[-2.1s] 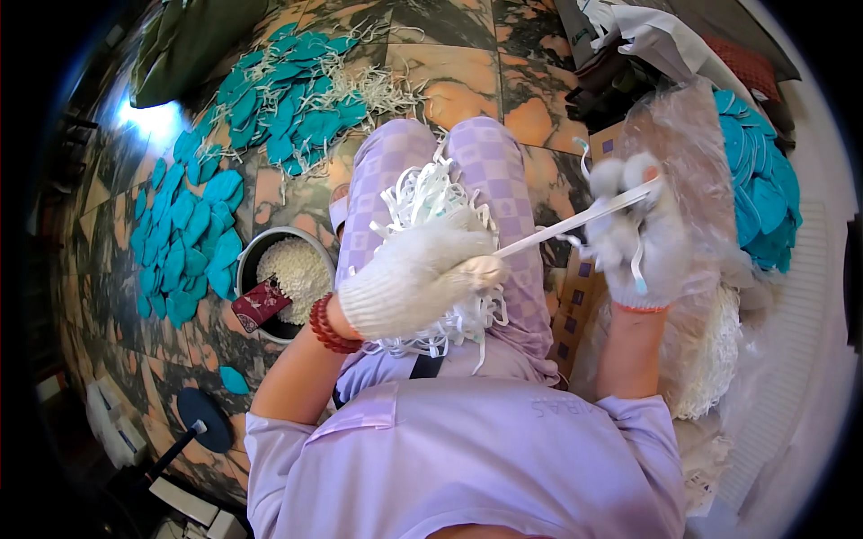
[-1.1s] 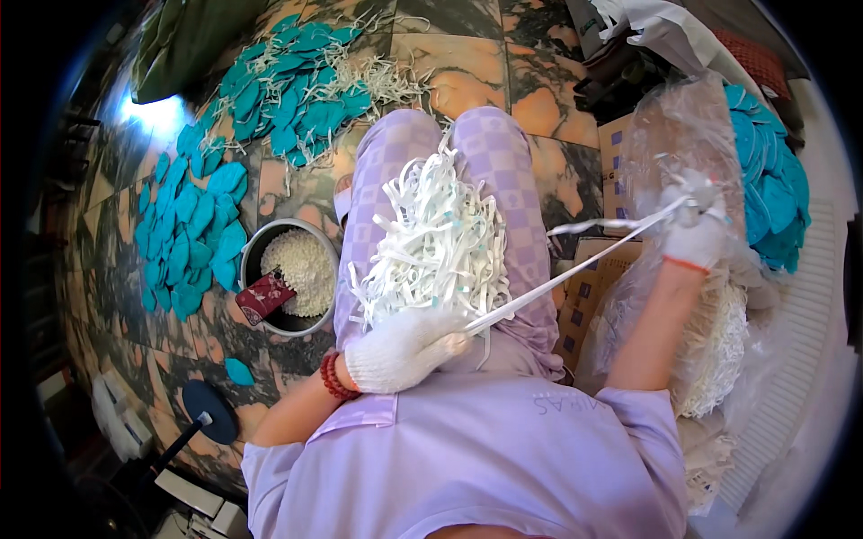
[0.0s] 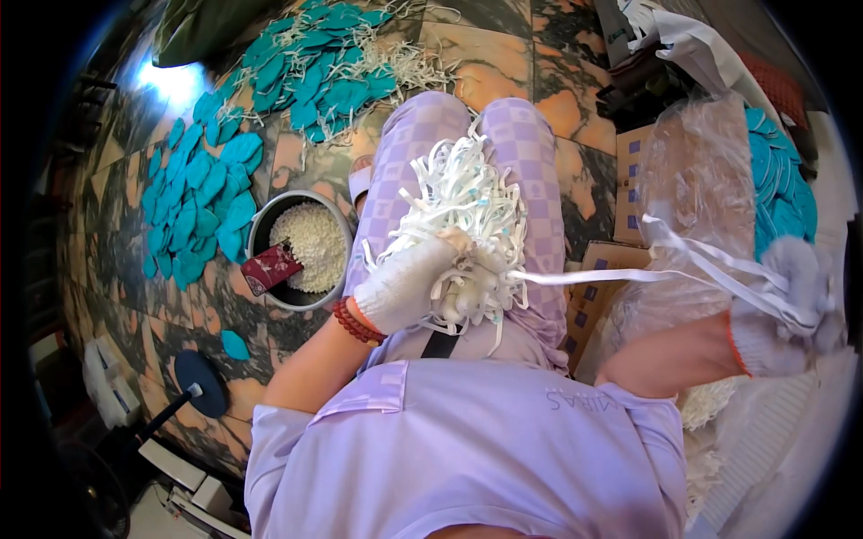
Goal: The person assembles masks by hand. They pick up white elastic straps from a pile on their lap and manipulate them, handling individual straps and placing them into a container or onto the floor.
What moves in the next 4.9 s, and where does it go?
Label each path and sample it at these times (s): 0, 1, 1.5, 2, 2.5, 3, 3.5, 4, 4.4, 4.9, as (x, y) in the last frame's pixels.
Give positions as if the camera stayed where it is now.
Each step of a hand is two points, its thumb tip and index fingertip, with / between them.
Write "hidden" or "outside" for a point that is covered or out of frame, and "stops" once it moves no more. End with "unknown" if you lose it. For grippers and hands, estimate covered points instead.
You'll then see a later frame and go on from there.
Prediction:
bunch of white elastic straps: (721, 274) (520, 248) (589, 249) (567, 252) (556, 246) (657, 241) (585, 252) (544, 257) (542, 258) (614, 259)
left hand: (469, 245)/(488, 272) (487, 242)/(493, 244) (498, 293)/(491, 315) (395, 236)/(394, 271) (486, 229)/(497, 231) (527, 299)/(513, 294) (503, 216)/(486, 251) (526, 252)/(517, 266) (511, 262)/(513, 275) (519, 295)/(510, 306)
right hand: (817, 311)/(821, 287) (530, 248)/(520, 237) (645, 197)/(620, 239) (564, 220)/(563, 206) (550, 233)/(546, 227) (686, 219)/(680, 212) (601, 251)/(594, 240) (544, 254)/(543, 233) (556, 257)/(540, 249) (663, 221)/(648, 244)

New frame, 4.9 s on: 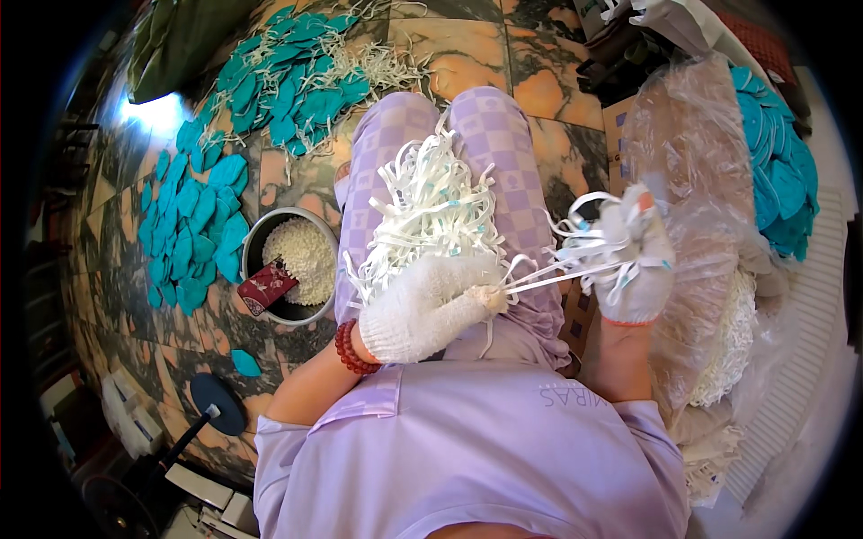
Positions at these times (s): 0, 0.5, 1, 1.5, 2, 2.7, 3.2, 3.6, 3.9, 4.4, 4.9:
bunch of white elastic straps: (597, 247) (648, 231) (527, 280) (518, 293) (520, 275) (570, 262) (743, 249) (810, 321) hidden hidden hidden
left hand: (498, 295)/(492, 306) (450, 302)/(453, 314) (493, 289)/(500, 288) (490, 279)/(498, 284) (487, 278)/(488, 311) (501, 302)/(497, 320) (399, 329)/(404, 339) (268, 231)/(277, 239) (274, 240)/(278, 244) (281, 247)/(283, 242) (311, 232)/(308, 228)
right hand: (649, 199)/(634, 225) (720, 205)/(710, 203) (517, 281)/(506, 266) (510, 279)/(496, 251) (527, 245)/(502, 249) (603, 207)/(593, 223) (789, 242)/(783, 242) unknown

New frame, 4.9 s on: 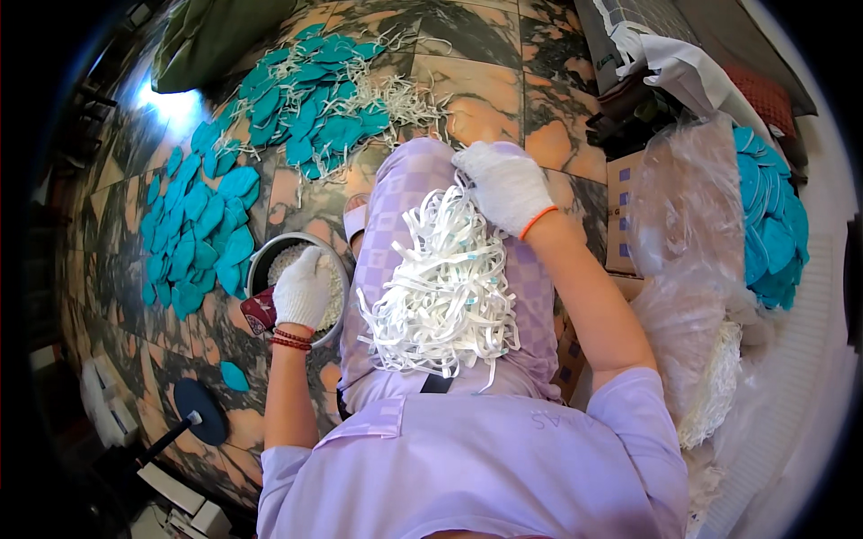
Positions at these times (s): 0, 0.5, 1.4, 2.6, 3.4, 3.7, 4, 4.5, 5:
bunch of white elastic straps: hidden (511, 193) (564, 247) (591, 243) (562, 294) (555, 286) (542, 283) (534, 285) (604, 290)
left hand: (324, 260)/(320, 255) (376, 236)/(358, 205) (487, 295)/(476, 324) (490, 314)/(486, 336) (522, 345)/(500, 384) (509, 348)/(486, 387) (494, 356)/(480, 390) (489, 313)/(494, 336) (480, 382)/(478, 407)
right hand: (470, 179)/(463, 169) (535, 192)/(528, 177) (620, 226)/(618, 210) (588, 244)/(587, 204) (606, 217)/(616, 264) (604, 194)/(612, 240) (581, 195)/(591, 233) (568, 256)/(546, 284) (682, 206)/(680, 225)

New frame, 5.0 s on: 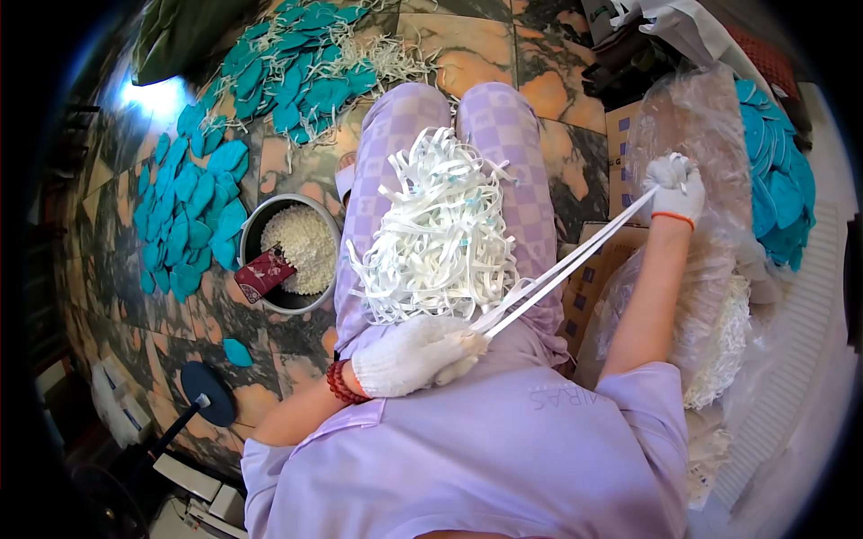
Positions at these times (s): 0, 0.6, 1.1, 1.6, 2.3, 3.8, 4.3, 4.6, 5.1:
bunch of white elastic straps: (607, 232) (595, 212) (662, 235) (491, 270) (506, 276) (639, 215) (510, 175) (552, 199) (548, 230)
left hand: (479, 331)/(478, 360) (483, 261)/(499, 272) (474, 252)/(485, 279) (491, 278)/(492, 310) (491, 272)/(486, 307) (459, 243)/(473, 273) (448, 228)/(450, 230) (523, 236)/(515, 209) (501, 265)/(493, 294)
right hand: (684, 150)/(683, 169) (647, 160)/(632, 212) (813, 298)/(790, 267) (517, 271)/(490, 255) (511, 270)/(504, 256) (720, 200)/(710, 178) (516, 173)/(506, 171) (569, 199)/(559, 188) (560, 223)/(543, 206)

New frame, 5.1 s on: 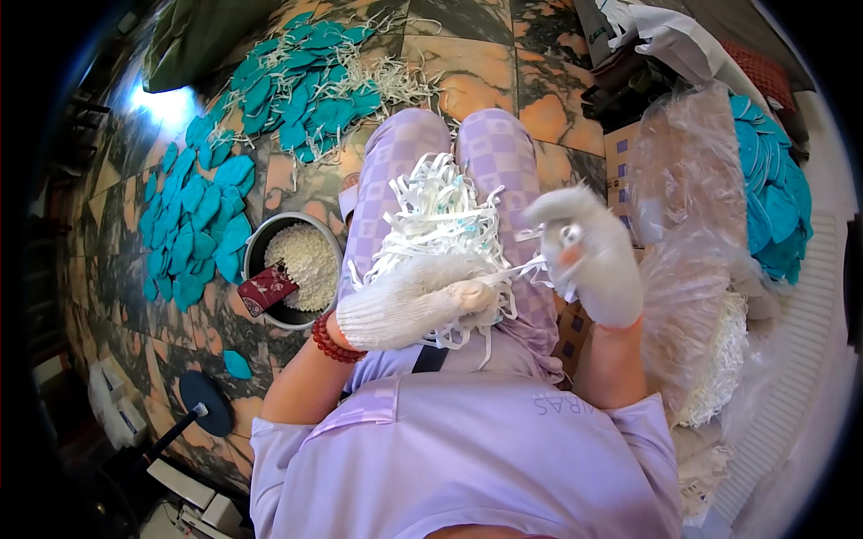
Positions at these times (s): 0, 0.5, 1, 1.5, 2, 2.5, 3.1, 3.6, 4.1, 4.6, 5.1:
bunch of white elastic straps: (542, 253) (567, 254) (559, 237) (591, 267) (637, 266) (521, 219) (611, 232) (523, 275) (542, 264) (636, 205) (634, 206)
left hand: (496, 287)/(488, 314) (493, 311)/(488, 335) (470, 304)/(472, 328) (463, 260)/(484, 288) (435, 258)/(440, 293) (415, 229)/(438, 232) (508, 292)/(500, 293) (499, 275)/(491, 306) (493, 289)/(486, 319) (449, 338)/(432, 365) (436, 335)/(414, 368)
right hand: (553, 247)/(538, 230) (627, 203)/(615, 234) (619, 179)/(607, 221) (711, 242)/(683, 266) (664, 267)/(670, 226) (505, 235)/(491, 220) (671, 210)/(649, 198) (527, 265)/(500, 208) (586, 216)/(576, 236) (694, 177)/(686, 181) (685, 174)/(677, 186)

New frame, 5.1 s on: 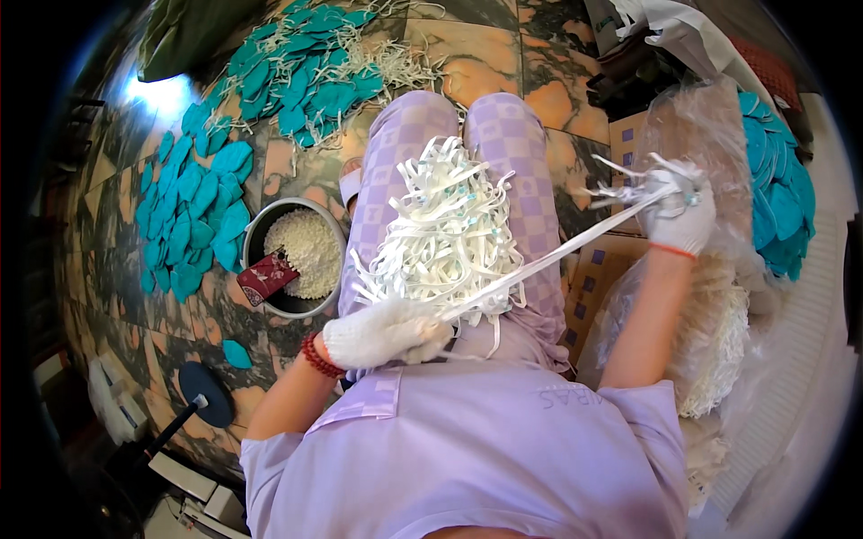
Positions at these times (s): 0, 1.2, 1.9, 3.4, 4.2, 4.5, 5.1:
bunch of white elastic straps: (645, 195) (809, 298) hidden hidden hidden hidden hidden
bunch of white elastic straps: hidden hidden hidden (410, 271) (566, 216) (532, 181) (550, 268)
left hand: (445, 325)/(422, 358) (464, 256)/(479, 280) (289, 220)/(298, 217) (376, 287)/(374, 269) (346, 300)/(353, 310) (396, 286)/(395, 275) (506, 293)/(502, 285)

